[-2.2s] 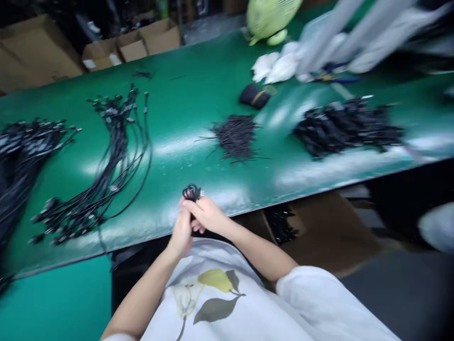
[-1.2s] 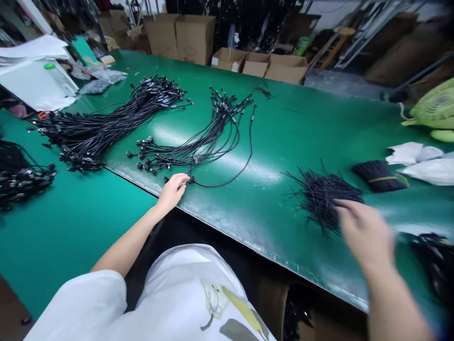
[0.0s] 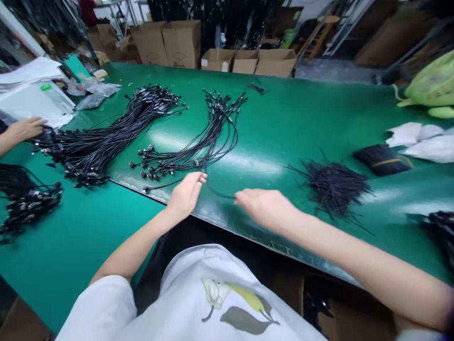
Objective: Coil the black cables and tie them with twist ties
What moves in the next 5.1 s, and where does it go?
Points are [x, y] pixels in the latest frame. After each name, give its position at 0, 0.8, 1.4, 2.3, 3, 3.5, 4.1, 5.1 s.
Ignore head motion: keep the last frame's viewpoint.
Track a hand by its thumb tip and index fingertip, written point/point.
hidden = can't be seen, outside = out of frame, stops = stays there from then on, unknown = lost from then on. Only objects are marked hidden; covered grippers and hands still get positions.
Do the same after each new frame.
black cable: [220, 194] [211, 176] [230, 204] [232, 209] [236, 218] [239, 226] [250, 236] [222, 196]
left hand: [201, 185]/[206, 186] [193, 181]/[199, 175] [228, 202]/[232, 210] [224, 201]/[225, 218] [234, 225]/[238, 225] [243, 240]/[245, 246] [255, 241]/[253, 245] [226, 191]/[228, 202]
right hand: [239, 194]/[245, 198] [265, 220]/[256, 218] [244, 191]/[238, 200] [254, 198]/[243, 206] [244, 199]/[227, 203] [239, 203]/[232, 208] [261, 194]/[252, 207] [229, 218]/[225, 210]

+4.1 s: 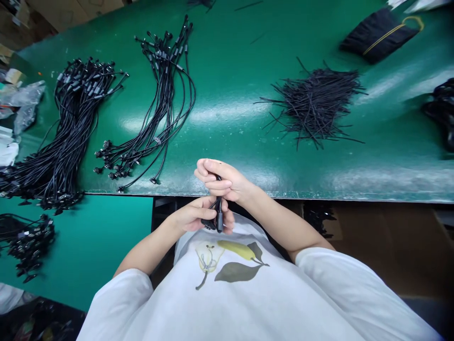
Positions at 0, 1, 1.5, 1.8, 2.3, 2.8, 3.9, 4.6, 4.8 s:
black cable: [216, 204] [186, 171] [188, 173] [193, 171] [203, 174] [213, 179] [226, 207] [229, 179] [228, 181]
black twist tie: hidden hidden hidden hidden hidden hidden hidden [349, 110] [358, 110]
left hand: [218, 209]/[224, 210] [186, 165]/[192, 175] [195, 171]/[198, 175] [199, 174]/[204, 176] [208, 176]/[209, 185] [212, 176]/[220, 188] [234, 206]/[232, 217] [234, 185]/[232, 189] [232, 183]/[233, 187]
right hand: [204, 161]/[208, 174] [199, 191]/[194, 183] [209, 188]/[202, 189] [215, 194]/[205, 193] [217, 184]/[208, 162] [224, 169]/[215, 165] [228, 208]/[235, 205] [347, 115]/[338, 115] [366, 112]/[354, 112]

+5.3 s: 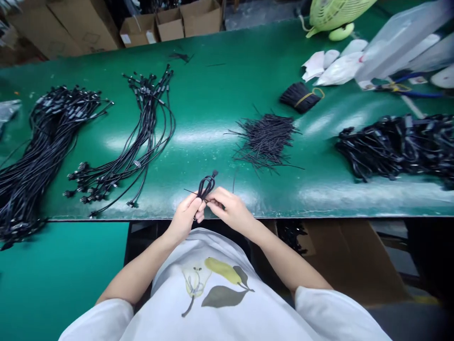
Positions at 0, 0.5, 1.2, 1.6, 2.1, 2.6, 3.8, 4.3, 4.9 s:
black cable: [204, 194] [184, 212] [180, 229] [165, 227] [161, 233] [172, 226] [239, 179] [355, 141] [302, 158]
left hand: [204, 197]/[210, 190] [199, 209]/[197, 215] [201, 216]/[208, 207] [187, 205]/[203, 203] [176, 206]/[200, 217] [185, 210]/[200, 203] [199, 199]/[197, 184] [192, 202]/[193, 196] [135, 168]/[133, 160]
right hand: [208, 204]/[205, 204] [196, 216]/[197, 212] [202, 211]/[206, 214] [190, 198]/[200, 209] [189, 215]/[200, 225] [191, 212]/[194, 220] [229, 185]/[236, 183] [352, 149]/[357, 139] [258, 156]/[250, 147]

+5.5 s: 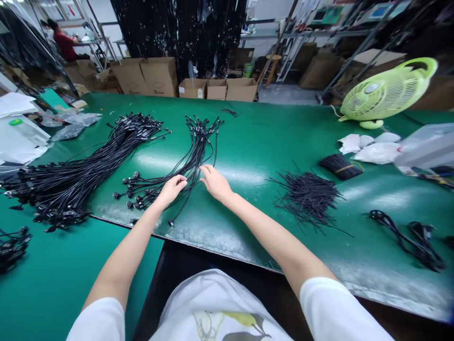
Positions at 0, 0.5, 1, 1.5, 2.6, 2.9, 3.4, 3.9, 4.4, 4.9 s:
black cable: [194, 177] [201, 160] [219, 130] [223, 167] [232, 254] [243, 257] [247, 243] [256, 243] [256, 260] [268, 277]
left hand: [186, 183]/[187, 182] [180, 182]/[181, 182] [173, 169]/[178, 172] [157, 182]/[159, 191] [220, 268]/[220, 269] [226, 261]/[226, 267] [239, 247]/[243, 240] [249, 239]/[248, 258] [258, 268]/[249, 278] [277, 280]/[269, 292]
right hand: [203, 178]/[200, 169] [221, 132]/[223, 136] [270, 163]/[275, 161] [307, 212]/[302, 207] [296, 256]/[291, 250] [318, 239]/[304, 232] [271, 290]/[274, 294] [266, 231]/[259, 244] [269, 238]/[252, 243] [283, 229]/[256, 238]

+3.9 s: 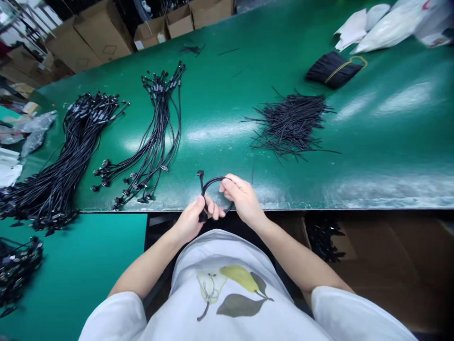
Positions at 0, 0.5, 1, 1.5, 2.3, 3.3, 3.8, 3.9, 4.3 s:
black cable: [214, 194] [216, 209] [220, 222] [195, 186] [227, 220] [234, 197] [234, 200] [231, 202] [221, 207]
left hand: [202, 192]/[208, 210] [219, 216]/[219, 226] [229, 223]/[229, 234] [199, 183]/[204, 192] [228, 225]/[225, 231] [235, 201]/[237, 193] [228, 207]/[234, 208] [227, 209]/[233, 210] [226, 215]/[229, 214]
right hand: [222, 179]/[222, 193] [218, 186]/[209, 195] [225, 172]/[208, 190] [207, 215]/[197, 212] [228, 224]/[233, 221] [287, 170]/[281, 171] [227, 216]/[225, 211] [225, 218]/[220, 211] [226, 214]/[226, 222]

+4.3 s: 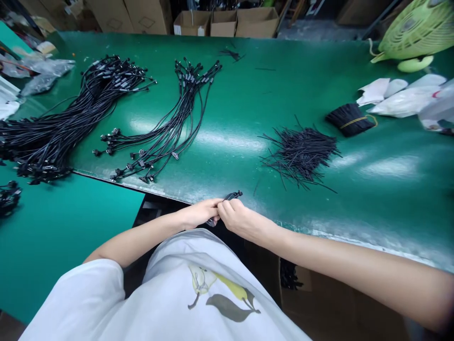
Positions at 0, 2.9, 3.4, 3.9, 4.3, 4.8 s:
black cable: [224, 206] hidden [416, 199] [415, 188] [392, 184] [392, 184]
right hand: [228, 213]/[223, 220] [240, 216]/[241, 212] [360, 205]/[354, 196] [386, 197]/[399, 188] [237, 179]/[231, 179] [179, 137]/[176, 135]

